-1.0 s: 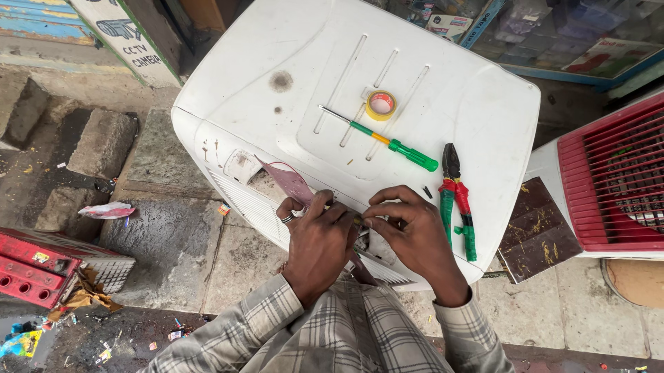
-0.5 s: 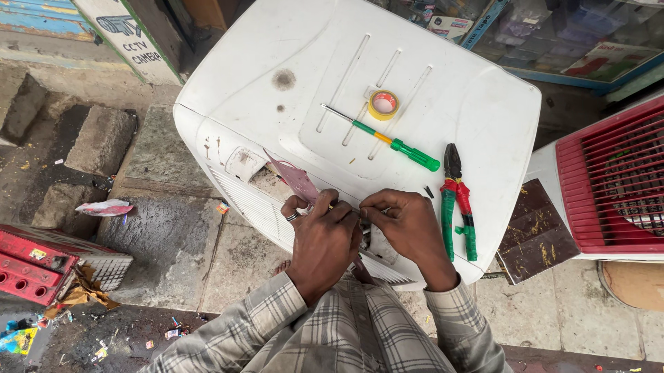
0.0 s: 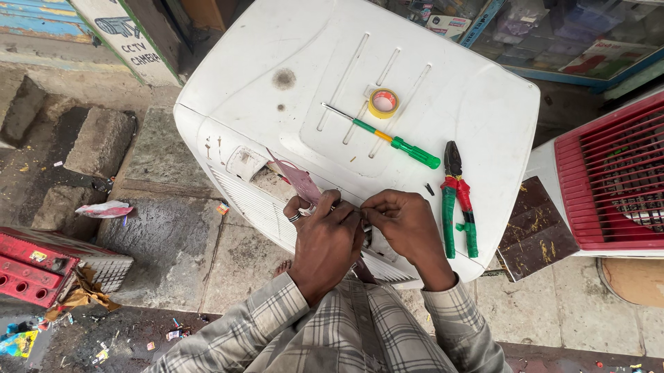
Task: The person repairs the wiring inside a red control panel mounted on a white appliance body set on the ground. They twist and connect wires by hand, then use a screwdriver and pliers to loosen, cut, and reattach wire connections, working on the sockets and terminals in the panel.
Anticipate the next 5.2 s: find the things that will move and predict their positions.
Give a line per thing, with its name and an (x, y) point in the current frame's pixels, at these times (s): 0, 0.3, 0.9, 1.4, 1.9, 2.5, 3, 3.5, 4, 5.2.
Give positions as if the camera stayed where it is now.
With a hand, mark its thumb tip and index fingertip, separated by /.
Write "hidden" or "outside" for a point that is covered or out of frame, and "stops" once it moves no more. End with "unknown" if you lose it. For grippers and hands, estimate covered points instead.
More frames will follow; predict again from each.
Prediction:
faded red control panel with wires: (306, 189) (302, 191) (296, 198) (299, 201) (306, 204) (309, 204) (308, 204) (315, 202) stops
left hand: (360, 230)/(357, 220) (361, 236)/(357, 221) (358, 239)/(354, 231) (352, 241)/(356, 235) (353, 249)/(356, 244) (353, 247)/(356, 244) (352, 250)/(358, 242) stops
right hand: (368, 214)/(364, 208) (367, 218)/(365, 213) (362, 222)/(362, 217) (383, 229)/(369, 217) (370, 236)/(374, 242) (374, 243)/(373, 235) (383, 239)/(388, 229) (379, 243)/(376, 247) (380, 249)/(381, 242) (393, 246)/(392, 240)

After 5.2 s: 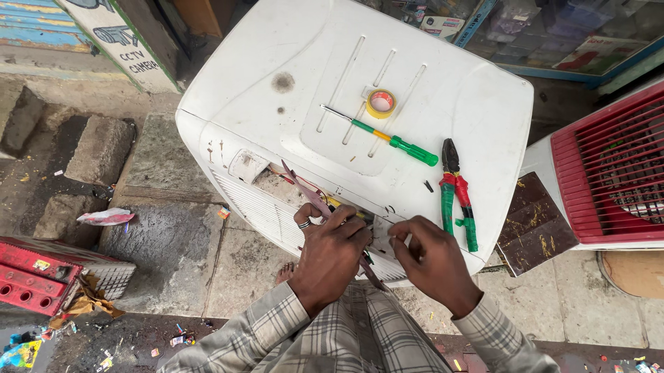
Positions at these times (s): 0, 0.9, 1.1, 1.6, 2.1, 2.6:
right hand: (395, 242)/(394, 237) (385, 254)/(386, 239) (380, 240)/(376, 245) (389, 252)/(389, 242) (380, 237)/(383, 254) (381, 247)/(381, 238)

